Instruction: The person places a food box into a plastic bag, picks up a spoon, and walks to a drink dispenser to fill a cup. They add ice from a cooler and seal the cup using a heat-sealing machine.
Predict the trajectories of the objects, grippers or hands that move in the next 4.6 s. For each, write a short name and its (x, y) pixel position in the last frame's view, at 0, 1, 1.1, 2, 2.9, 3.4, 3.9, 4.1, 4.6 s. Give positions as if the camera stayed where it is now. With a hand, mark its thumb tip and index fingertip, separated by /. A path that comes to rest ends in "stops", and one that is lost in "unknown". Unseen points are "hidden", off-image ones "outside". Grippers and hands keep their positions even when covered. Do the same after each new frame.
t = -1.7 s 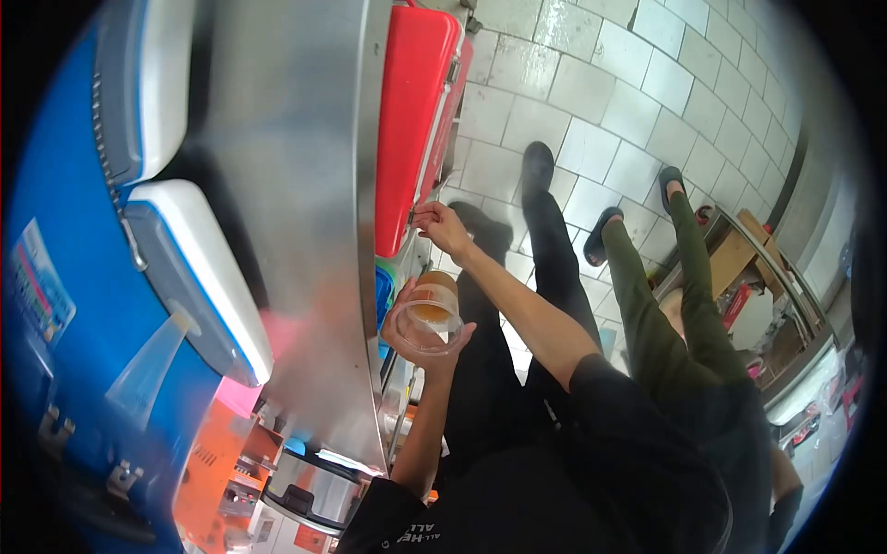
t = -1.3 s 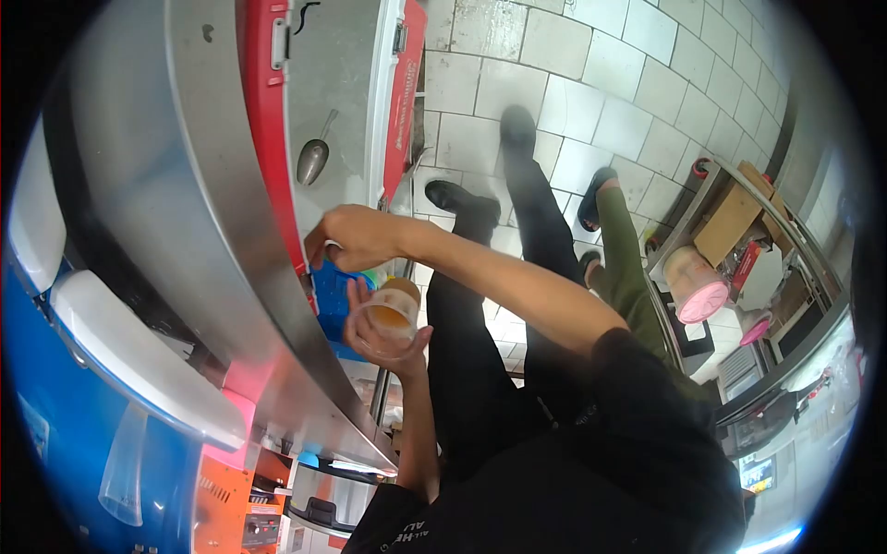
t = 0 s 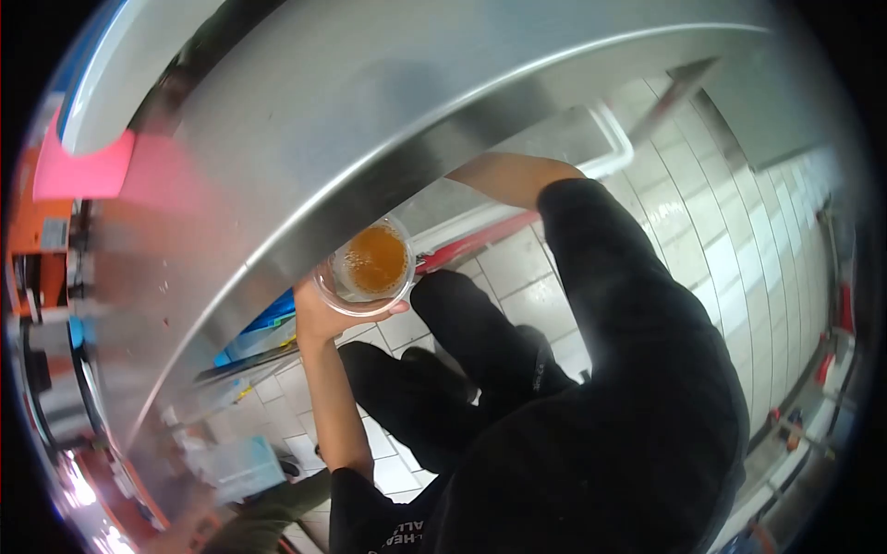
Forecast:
clear plastic cup of tea: (369, 265) (361, 237) (359, 236) (384, 232) (402, 237) (400, 236) (399, 227) hidden hidden
metal ice scoop: hidden hidden hidden (485, 163) (444, 206) (427, 213) (421, 205) (485, 189) (416, 199)
left hand: (409, 295)/(361, 234) (396, 268)/(346, 205) (397, 265)/(345, 204) (424, 233)/(355, 197) (455, 245)/(388, 197) (445, 241)/(372, 195) (439, 227)/(376, 191) (425, 230)/(383, 194) (354, 197)/(344, 186)
right hand: (411, 175)/(415, 169) (416, 196)/(421, 195) (418, 199)/(424, 199) (518, 132)/(516, 126) (517, 166)/(514, 162) (497, 131)/(484, 119) (508, 152)/(499, 133) (561, 125)/(562, 106) (432, 172)/(435, 169)

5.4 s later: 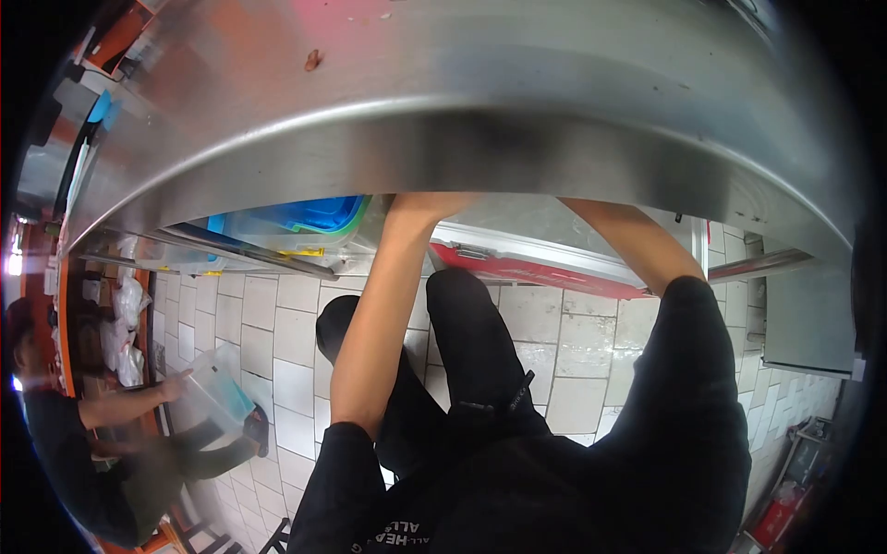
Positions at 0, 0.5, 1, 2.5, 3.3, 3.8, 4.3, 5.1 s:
clear plastic cup of tea: hidden hidden (511, 181) (523, 193) (474, 232) (271, 428) hidden hidden
red cooler lid: hidden hidden hidden hidden (559, 111) (486, 259) (486, 259) hidden
metal ice scoop: (496, 204) (495, 204) (583, 202) (667, 226) (412, 203) hidden hidden hidden
left hand: (485, 156)/(480, 147) (538, 175)/(501, 145) (554, 198)/(521, 150) (560, 225)/(526, 152) (510, 282)/(470, 184) (361, 529)/(238, 319) unknown
right hand: (498, 182)/(500, 181) (493, 155)/(492, 153) (599, 192)/(603, 183) (726, 223)/(723, 228) (741, 201)/(669, 149) (600, 390)/(537, 340) unknown

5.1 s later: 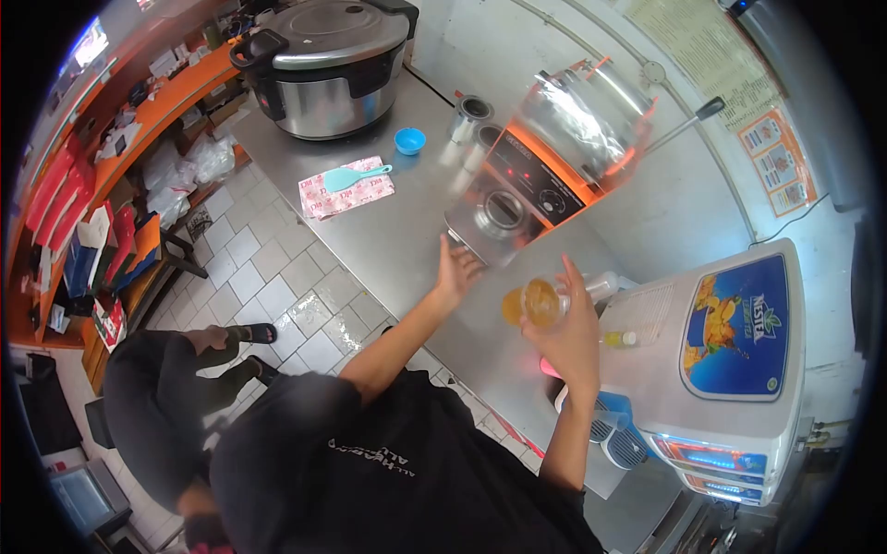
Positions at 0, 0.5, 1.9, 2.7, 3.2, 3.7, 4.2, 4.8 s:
clear plastic cup of tea: (535, 305) (517, 207) (549, 284) (528, 262) (492, 218) (495, 221) (496, 223) (485, 229)
metal sliding cup tray of the sealer: (492, 222) (483, 195) (523, 202) (527, 221) (466, 185) (439, 169) (447, 209) (503, 234)
roll of clear sealing film: (577, 127) (577, 127) (577, 127) (577, 127) (577, 127) (577, 127) (577, 127) (585, 143)
left hand: (444, 234)/(472, 247) (445, 236)/(472, 251) (440, 240)/(464, 252) (432, 236)/(458, 253) (434, 237)/(460, 257) (435, 237)/(462, 259) (455, 267)/(462, 269) (456, 261)/(458, 267)
right hand: (532, 323)/(571, 262) (510, 216)/(529, 172) (548, 293)/(571, 250) (526, 273)/(546, 234) (479, 223)/(502, 200) (480, 229)/(507, 213) (660, 139)/(675, 115) (577, 144)/(596, 88)

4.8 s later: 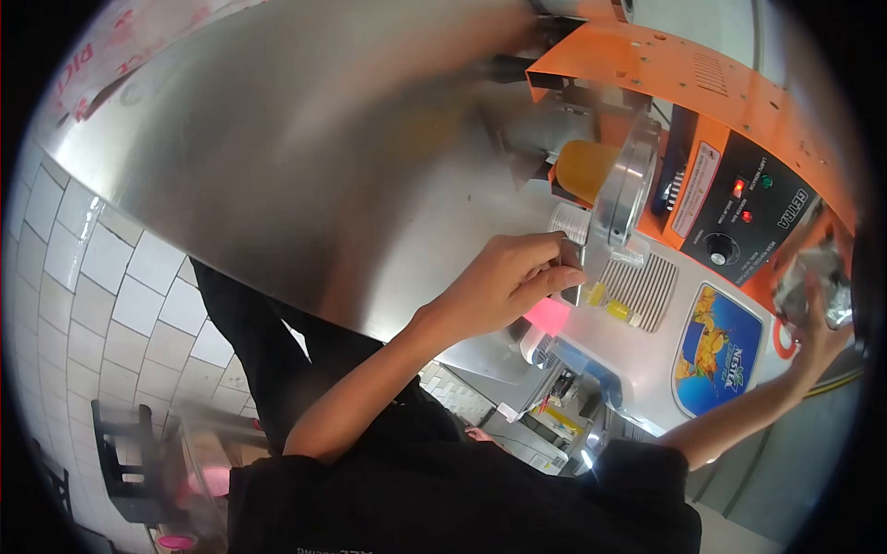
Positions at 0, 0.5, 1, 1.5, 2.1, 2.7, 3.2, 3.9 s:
clear plastic cup of tea: (593, 172) (588, 170) (589, 170) (625, 155) hidden hidden hidden hidden
metal sliding cup tray of the sealer: (614, 194) (616, 195) (616, 200) (632, 164) hidden hidden hidden hidden
sealer lever with black grip: (816, 281) (816, 281) (816, 281) (816, 281) (816, 281) (793, 306) (702, 344) (705, 341)
left hand: (573, 281)/(560, 278) (570, 280)/(560, 277) (572, 278)/(566, 271) (602, 219)/(586, 215) unknown
right hand: (812, 275)/(852, 273) (825, 310)/(854, 321) (807, 276)/(847, 275) (802, 251)/(845, 284) (799, 341)/(839, 338) (822, 353)/(810, 357) (717, 453)/(715, 437) (719, 451)/(716, 439)

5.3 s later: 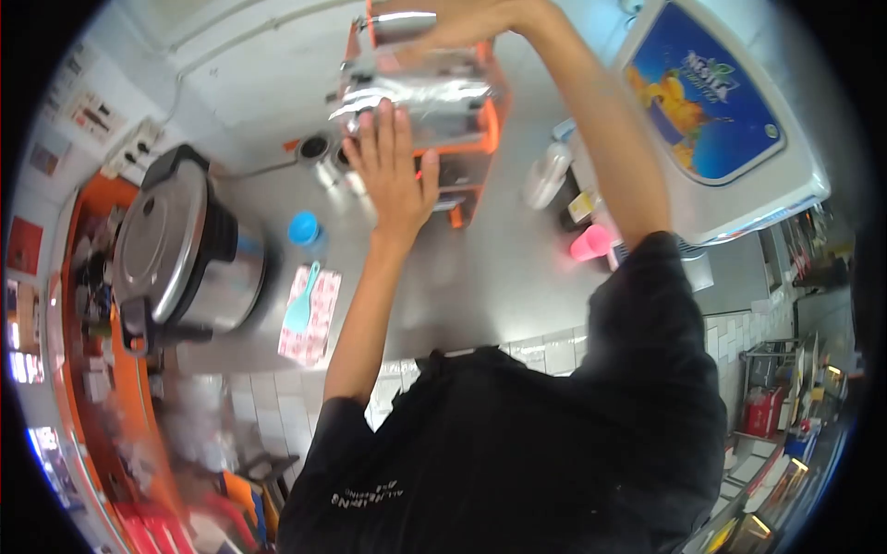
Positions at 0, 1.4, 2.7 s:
left hand: (431, 145)/(402, 108) (357, 235)/(351, 229) (402, 246)/(417, 244)
right hand: (408, 67)/outside (465, 252)/(467, 253) (449, 269)/(472, 240)

